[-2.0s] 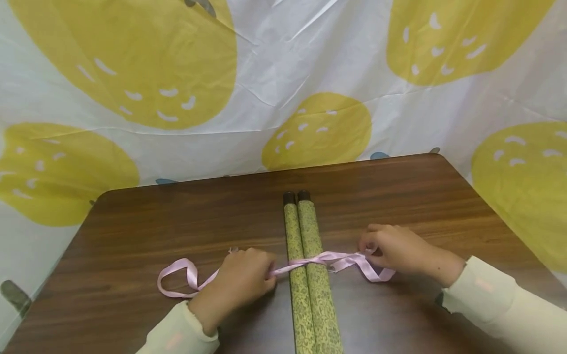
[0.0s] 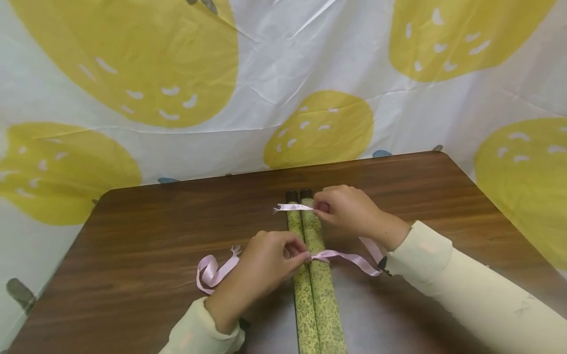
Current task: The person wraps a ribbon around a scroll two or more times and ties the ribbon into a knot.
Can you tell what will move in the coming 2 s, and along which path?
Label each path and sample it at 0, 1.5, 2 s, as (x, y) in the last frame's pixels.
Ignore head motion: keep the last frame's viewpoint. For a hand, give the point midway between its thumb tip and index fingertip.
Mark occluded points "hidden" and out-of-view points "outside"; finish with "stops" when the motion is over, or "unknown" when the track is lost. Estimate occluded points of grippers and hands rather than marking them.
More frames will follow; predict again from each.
pink satin ribbon: (317, 256) (307, 254) (307, 250)
right hand: (309, 210) (304, 239) (302, 249)

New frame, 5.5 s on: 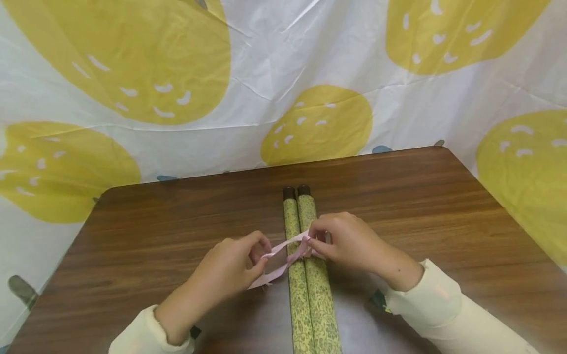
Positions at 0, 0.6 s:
left hand: (266, 251) (316, 303)

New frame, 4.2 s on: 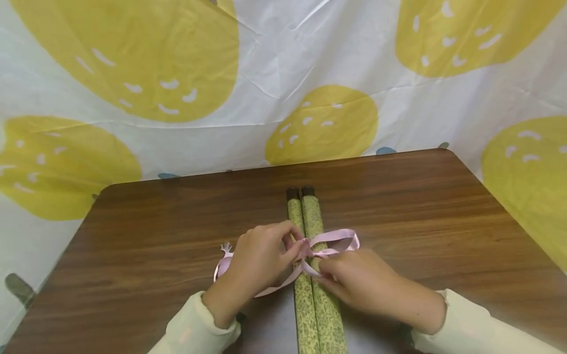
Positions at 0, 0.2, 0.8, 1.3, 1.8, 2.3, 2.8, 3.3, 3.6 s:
pink satin ribbon: hidden (306, 253) (305, 255) (307, 257) (310, 257) (312, 257) (313, 256) (311, 257) (317, 257)

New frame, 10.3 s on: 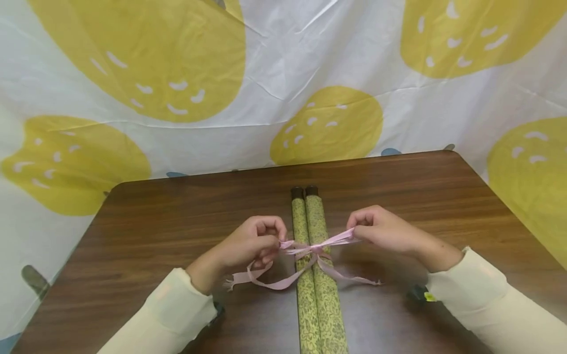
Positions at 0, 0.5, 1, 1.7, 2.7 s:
left hand: (277, 240) (271, 240) (267, 249) (264, 254) (260, 256)
right hand: (342, 231) (346, 233) (352, 237) (355, 240) (367, 248)

